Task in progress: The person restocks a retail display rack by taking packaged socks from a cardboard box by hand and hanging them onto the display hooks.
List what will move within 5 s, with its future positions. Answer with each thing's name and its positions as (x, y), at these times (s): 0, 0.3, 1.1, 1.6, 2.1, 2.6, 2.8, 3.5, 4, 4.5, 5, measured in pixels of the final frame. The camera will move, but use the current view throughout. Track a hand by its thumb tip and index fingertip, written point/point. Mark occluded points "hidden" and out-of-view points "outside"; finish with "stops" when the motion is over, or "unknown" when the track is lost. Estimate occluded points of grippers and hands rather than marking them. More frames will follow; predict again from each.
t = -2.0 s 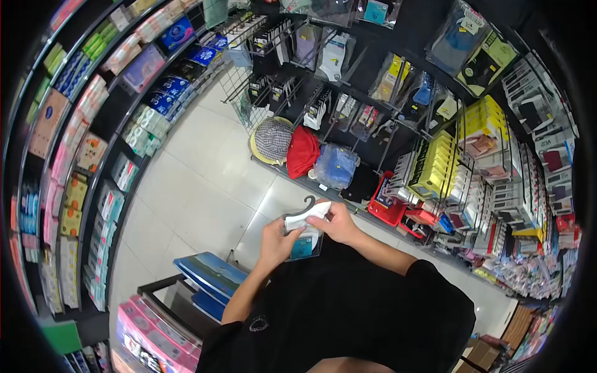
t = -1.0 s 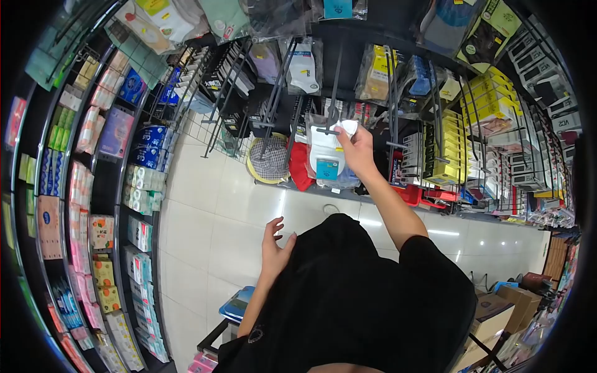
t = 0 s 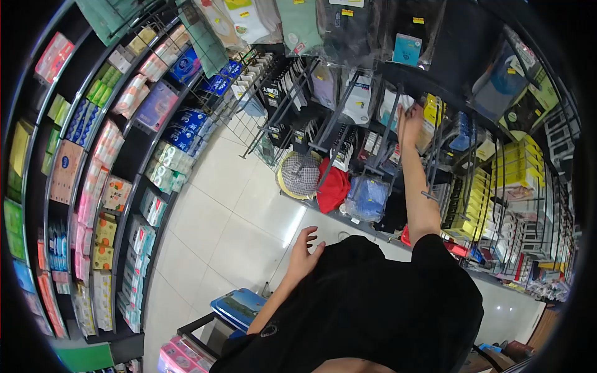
left hand: (324, 244)/(315, 229) (316, 256)/(310, 240) (351, 295)/(352, 291) (445, 335)/(445, 332) (464, 356)/(463, 354) (498, 344)/(497, 344) (506, 343)/(505, 342) (517, 345)/(517, 344) unknown
right hand: (400, 104)/(409, 101) (365, 174)/(375, 161) (356, 300)/(358, 297) (444, 337)/(446, 336) (460, 355)/(461, 355) (496, 348)/(495, 349) (504, 349)/(503, 350) (514, 354)/(513, 354) (504, 371)/(503, 371) unknown

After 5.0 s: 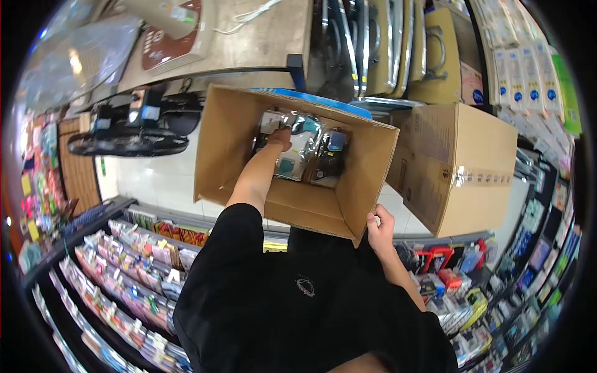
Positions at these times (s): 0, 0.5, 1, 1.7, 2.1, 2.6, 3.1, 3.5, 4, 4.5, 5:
white sock pack with teal label: (294, 157) (294, 157) (294, 157) (298, 156) (321, 198) (406, 343) (469, 309) (509, 294) (522, 285) (528, 280) (528, 283)
left hand: (287, 144)/(287, 132) (290, 141)/(290, 136) (291, 141)/(294, 134) (292, 139)/(295, 137) (316, 172)/(316, 166) (423, 327)/(417, 326) (481, 284)/(479, 283) (519, 276)/(520, 275) (526, 276)/(526, 274) (530, 271)/(531, 270) (536, 267)/(535, 268)
right hand: (367, 212)/(373, 219) (369, 209)/(369, 214) (385, 215)/(386, 225) (377, 218)/(376, 225) (375, 245)/(377, 246) (414, 326)/(423, 316) (473, 302)/(471, 299) (508, 291)/(509, 288) (520, 285)/(519, 285) (527, 281)/(526, 282) (525, 288)/(524, 288)

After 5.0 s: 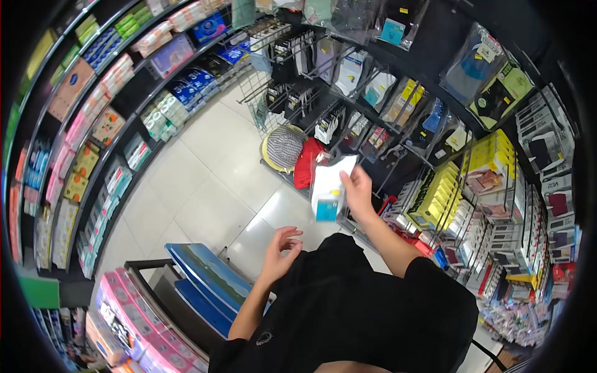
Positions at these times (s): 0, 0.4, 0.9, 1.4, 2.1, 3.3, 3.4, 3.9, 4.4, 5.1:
white sock pack with teal label: (330, 189) (341, 130) (362, 105) (375, 89) (377, 84) hidden hidden hidden hidden hidden
left hand: (301, 246)/(296, 229) (296, 210)/(295, 196) (308, 175)/(309, 163) (302, 169)/(304, 159) (303, 189)/(305, 186) (431, 361)/(434, 360) outside unknown
right hand: (341, 173)/(343, 175) (354, 119)/(355, 121) (372, 97)/(373, 103) (385, 83)/(388, 88) (308, 190)/(310, 189) (415, 355)/(415, 356) (421, 362)/(419, 363) (454, 367)/(452, 367) outside outside

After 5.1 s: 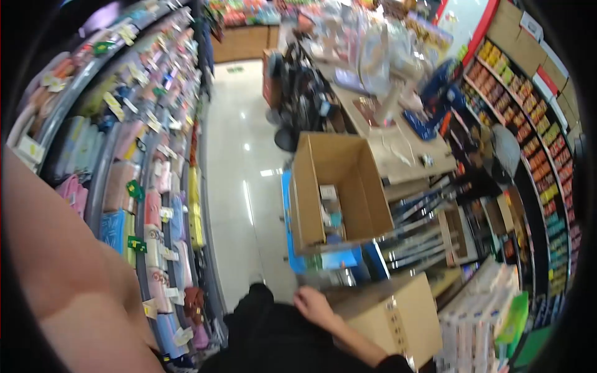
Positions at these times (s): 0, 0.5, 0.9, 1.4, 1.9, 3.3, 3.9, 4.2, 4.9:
white sock pack with teal label: hidden (324, 203) (324, 203) hidden hidden (317, 216) (372, 219) (353, 321) outside
right hand: (295, 299)/(298, 297) (315, 271)/(317, 270) (337, 266)/(337, 267) (356, 273)/(356, 273) (353, 266)/(354, 268) (357, 266)/(356, 267) (358, 273)/(371, 272) (351, 327)/(368, 324) outside

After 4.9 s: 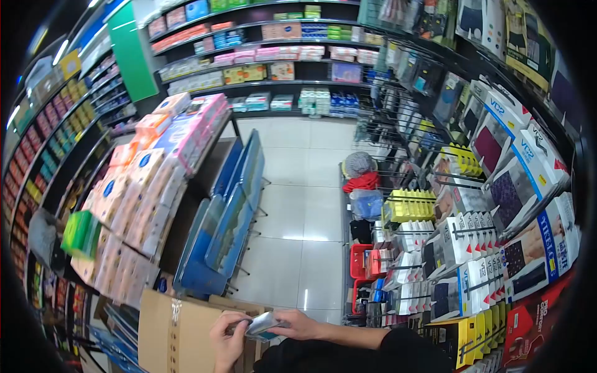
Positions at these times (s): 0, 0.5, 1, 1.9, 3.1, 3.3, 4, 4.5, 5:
white sock pack with teal label: (264, 325) (280, 219) (299, 161) (357, 126) (384, 128) (397, 130) (414, 132) (414, 132) hidden
left hand: (247, 322)/(244, 319) (272, 204)/(272, 201) (289, 152)/(288, 145) (342, 127)/(342, 127) (366, 113)/(368, 114) (366, 114)/(369, 115) (351, 127)/(353, 128) (343, 143)/(344, 144) (317, 172)/(318, 174)
right hand: (271, 331)/(270, 321) (281, 220)/(283, 215) (301, 154)/(302, 154) (362, 118)/(364, 118) (389, 119)/(388, 124) (400, 121)/(400, 125) (364, 121)/(366, 123) (342, 138)/(343, 140) (313, 168)/(314, 171)

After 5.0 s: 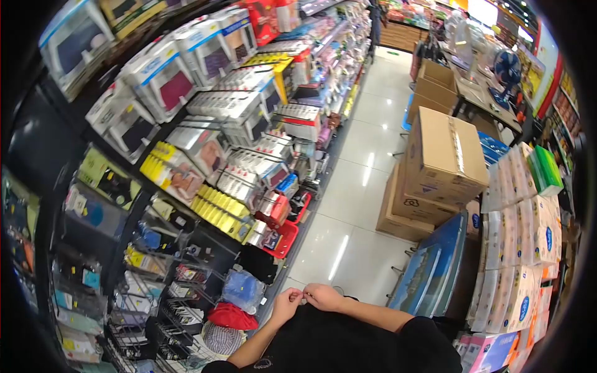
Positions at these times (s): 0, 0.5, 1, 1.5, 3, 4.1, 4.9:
left hand: (302, 294)/(301, 293) (344, 234)/(344, 233) (359, 157)/(358, 157) (377, 119)/(376, 120) (419, 73)/(418, 72) stops
right hand: (306, 297)/(306, 295) (348, 233)/(350, 234) (360, 156)/(362, 157) (379, 117)/(381, 119) (435, 71)/(436, 73) (423, 117)/(423, 117) (421, 111)/(420, 115)

